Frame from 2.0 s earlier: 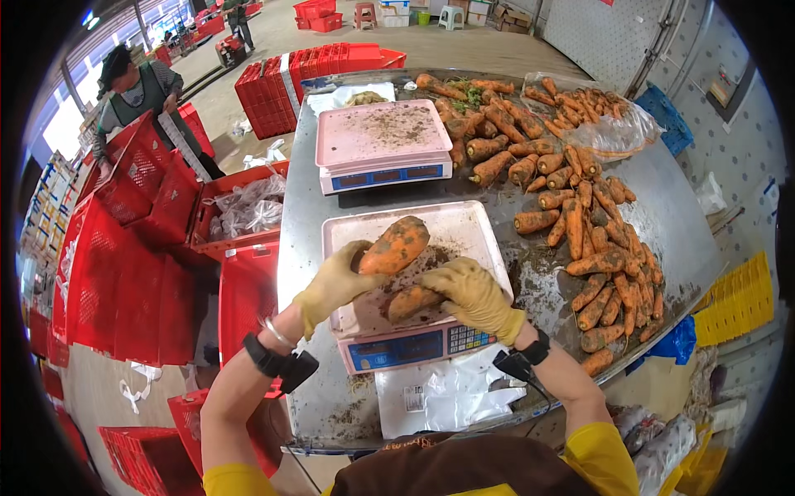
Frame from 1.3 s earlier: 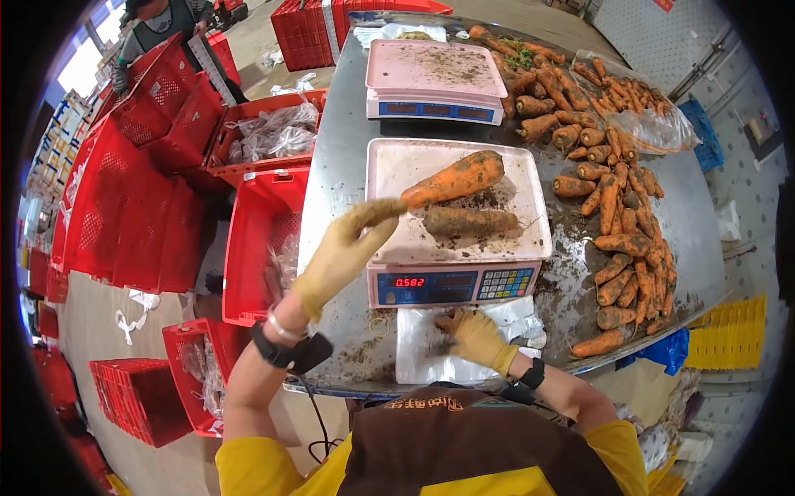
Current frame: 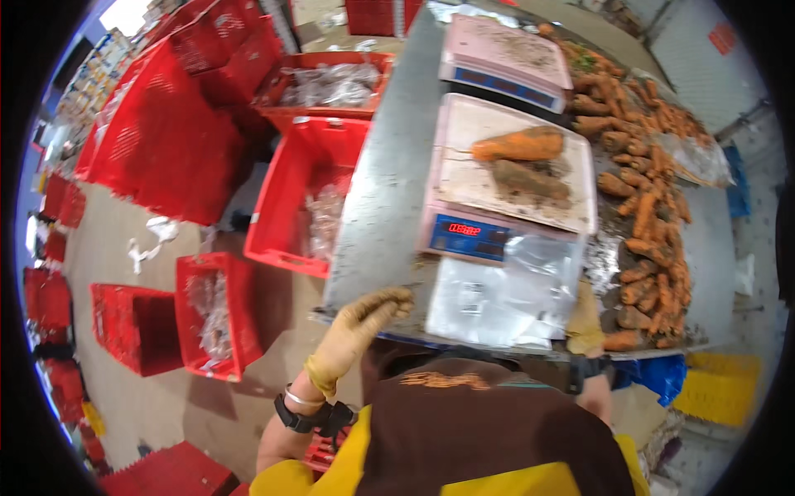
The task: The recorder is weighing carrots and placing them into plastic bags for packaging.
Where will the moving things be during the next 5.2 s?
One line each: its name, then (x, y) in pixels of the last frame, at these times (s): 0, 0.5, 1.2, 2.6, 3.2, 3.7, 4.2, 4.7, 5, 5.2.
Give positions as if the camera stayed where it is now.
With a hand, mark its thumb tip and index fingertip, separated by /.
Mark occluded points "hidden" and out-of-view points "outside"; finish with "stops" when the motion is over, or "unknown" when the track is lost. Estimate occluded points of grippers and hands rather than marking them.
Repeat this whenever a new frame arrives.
clear plastic bag: (543, 273) (525, 271) (520, 284) (528, 275) (519, 258) (513, 243) (510, 239) (560, 266) (595, 235) (573, 252)
pink digital scale with keypad: (509, 180) (509, 180) (533, 190) stops
left hand: (395, 305)/(408, 298) (488, 276)/(488, 279) (440, 186)/(448, 183) (511, 261)/(502, 244) (500, 225)/(517, 244) (501, 255)/(512, 225) (497, 252)/(490, 240) (539, 279)/(529, 269) (540, 256)/(513, 173) (569, 270)/(565, 157)
right hand: (582, 282)/(566, 273) (583, 266)/(570, 259) (594, 243)/(584, 230) (589, 260)/(575, 228) (587, 264)/(562, 229) (597, 259)/(563, 268) (562, 274)/(552, 268) (599, 259)/(592, 246) (637, 239)/(633, 221) (583, 231)/(577, 198)

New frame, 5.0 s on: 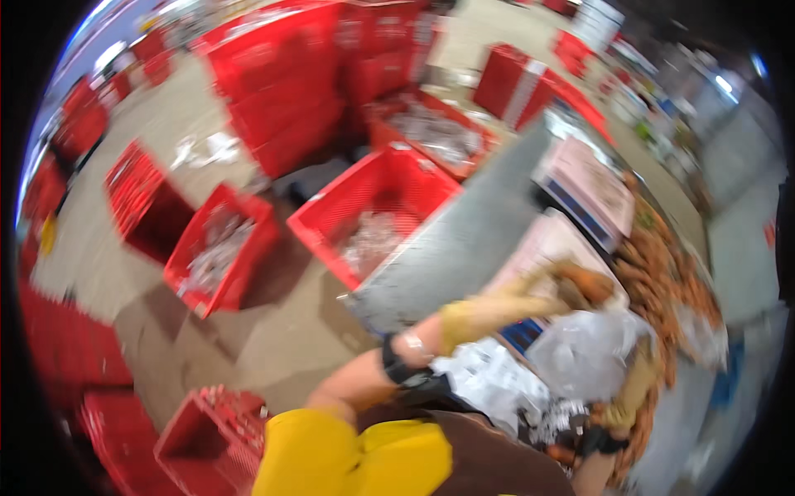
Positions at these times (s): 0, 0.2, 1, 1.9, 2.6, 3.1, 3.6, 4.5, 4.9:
large thick orange carrot: (586, 281) (586, 281) (586, 281) (597, 263) (525, 365) (565, 393) hidden hidden hidden
mud-covered brown carrot: (574, 303) (574, 303) (574, 303) (596, 272) (592, 327) (583, 381) hidden hidden hidden
clear plastic bag: (590, 351) (573, 349) (577, 247) (587, 258) (513, 375) (548, 394) (530, 378) (518, 384) (512, 381)
left hand: (557, 330)/(563, 264) (570, 352)/(604, 264) (551, 218)/(552, 221) (569, 240)/(556, 238) (462, 315)/(465, 310) (533, 394)/(554, 386) (530, 395)/(523, 391) (530, 388)/(545, 366) (506, 380)/(520, 357)
right hand: (624, 361)/(626, 347) (591, 329)/(596, 302) (632, 265)/(625, 258) (627, 283)/(615, 279) (581, 418)/(583, 401) (613, 410)/(619, 374) (548, 412)/(557, 377) (541, 403)/(546, 361) (546, 365)/(537, 356)

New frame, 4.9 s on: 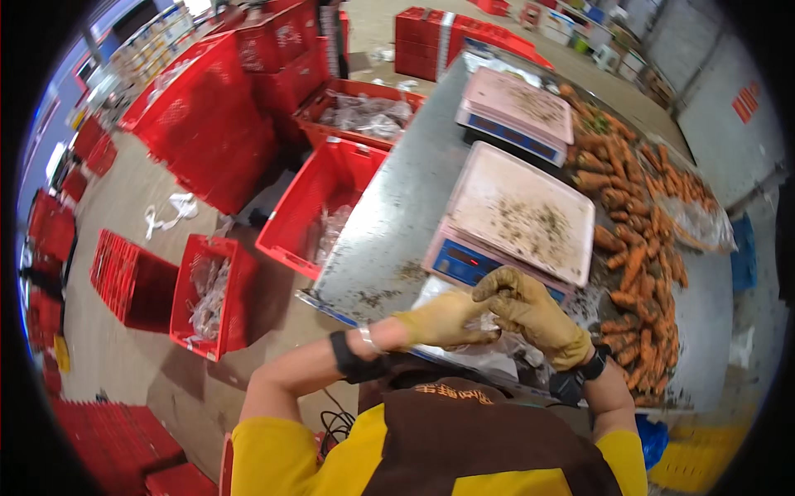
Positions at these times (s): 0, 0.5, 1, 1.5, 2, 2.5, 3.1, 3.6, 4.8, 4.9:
clear plastic bag: (484, 329) (306, 211) (309, 239) hidden hidden hidden hidden hidden hidden hidden
large tapered carrot with thin root: (636, 304) (636, 304) (636, 304) (636, 304) (623, 321) (575, 334) (578, 293) (572, 276) (553, 266) (549, 261)
slender orange carrot: hidden hidden hidden hidden hidden (665, 338) (658, 332) (618, 295) stops
medium orange carrot: hidden hidden hidden hidden hidden (665, 326) (665, 326) (660, 320) (639, 321) (630, 316)
left hand: (474, 329)/(484, 302) (286, 212)/(291, 206) (279, 219)/(282, 221) (424, 146)/(432, 159) (564, 325)/(566, 322) (560, 341)/(585, 307) (586, 298)/(564, 308) (564, 282)/(562, 297) (535, 276)/(523, 277) (532, 274)/(524, 272)
right hand: (495, 304)/(486, 296) (539, 307)/(535, 302) (532, 331)/(532, 321) (639, 328)/(649, 314) (634, 331)/(629, 320) (650, 346)/(650, 341) (664, 347)/(658, 340) (652, 325)/(667, 323) (652, 319)/(642, 301) (645, 316)/(634, 299)

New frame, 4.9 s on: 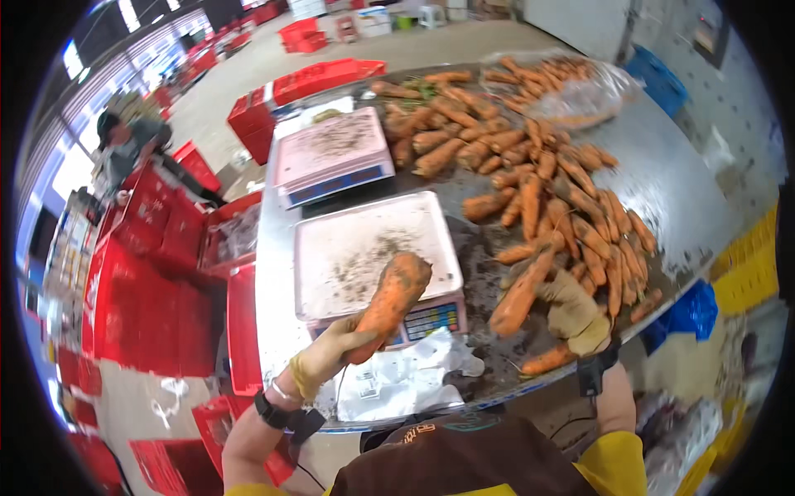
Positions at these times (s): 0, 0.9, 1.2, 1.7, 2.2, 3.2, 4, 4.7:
large tapered carrot with thin root: (389, 305) (329, 258) (375, 248) (363, 251) stops
medium orange carrot: (522, 293) (385, 290) (385, 273) (379, 273) stops
clear plastic bag: hidden (383, 372) (383, 372) (396, 376) (388, 367) (405, 368) (405, 349) (340, 293)
left hand: (370, 335)/(383, 322) (332, 288)/(332, 244) (358, 273)/(360, 243) (293, 326)/(307, 318) (379, 394)/(384, 383) (356, 372)/(370, 361) (343, 368)/(341, 361) (274, 298)/(270, 262)
right hand: (540, 282)/(520, 267) (391, 287)/(389, 272) (405, 270)/(391, 272) (380, 390)/(376, 373) (422, 351)/(419, 350) (473, 324)/(464, 340) (475, 316)/(463, 307) (419, 233)/(402, 210)

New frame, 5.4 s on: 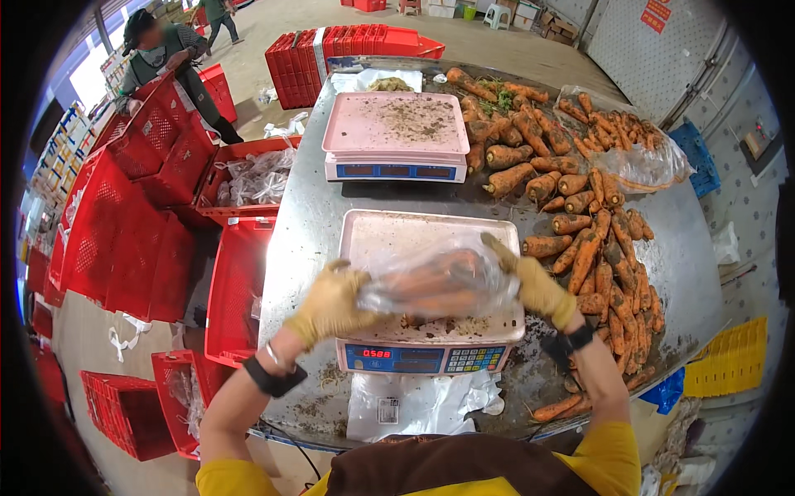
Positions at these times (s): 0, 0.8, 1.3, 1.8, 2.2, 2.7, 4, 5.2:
large tapered carrot with thin root: (431, 273) (436, 403) (442, 437) hidden hidden hidden hidden hidden
medium orange carrot: (437, 301) (425, 418) (419, 441) hidden hidden hidden hidden hidden
clear plastic bag: (435, 283) (432, 405) (436, 430) (430, 437) (419, 414) (448, 416) (233, 311) hidden
left hand: (382, 310)/(371, 282) (371, 390)/(374, 387) (333, 412)/(339, 415) (435, 464)/(451, 436) (386, 399)/(397, 389) (400, 416)/(424, 397) (217, 314)/(217, 306) (326, 383)/(338, 381)
right hand: (489, 286)/(481, 239) (501, 389)/(489, 389) (533, 425)/(520, 395) (467, 451)/(424, 456) (473, 413)/(459, 381) (494, 413)/(466, 388) (475, 400)/(467, 390) (559, 305)/(554, 286)

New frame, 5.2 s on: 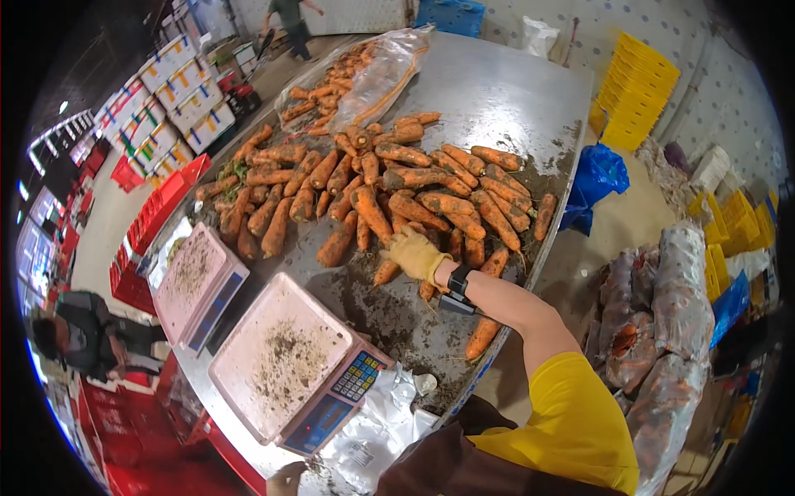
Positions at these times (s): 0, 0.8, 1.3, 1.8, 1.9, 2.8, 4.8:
red plastic crate: (251, 473) (251, 473) (273, 458) (289, 441) (295, 443) (271, 467) hidden
left hand: (300, 475)/(307, 468) outside (342, 488)/(332, 481) (359, 462)/(351, 460) (367, 460)/(359, 459) outside (331, 371)/(342, 355)
right hand: (404, 263)/(386, 256) (398, 284)/(379, 271) (404, 323)/(397, 316) (386, 326)/(394, 320) (381, 316)/(389, 311) (442, 330)/(448, 324) (509, 220)/(515, 205)

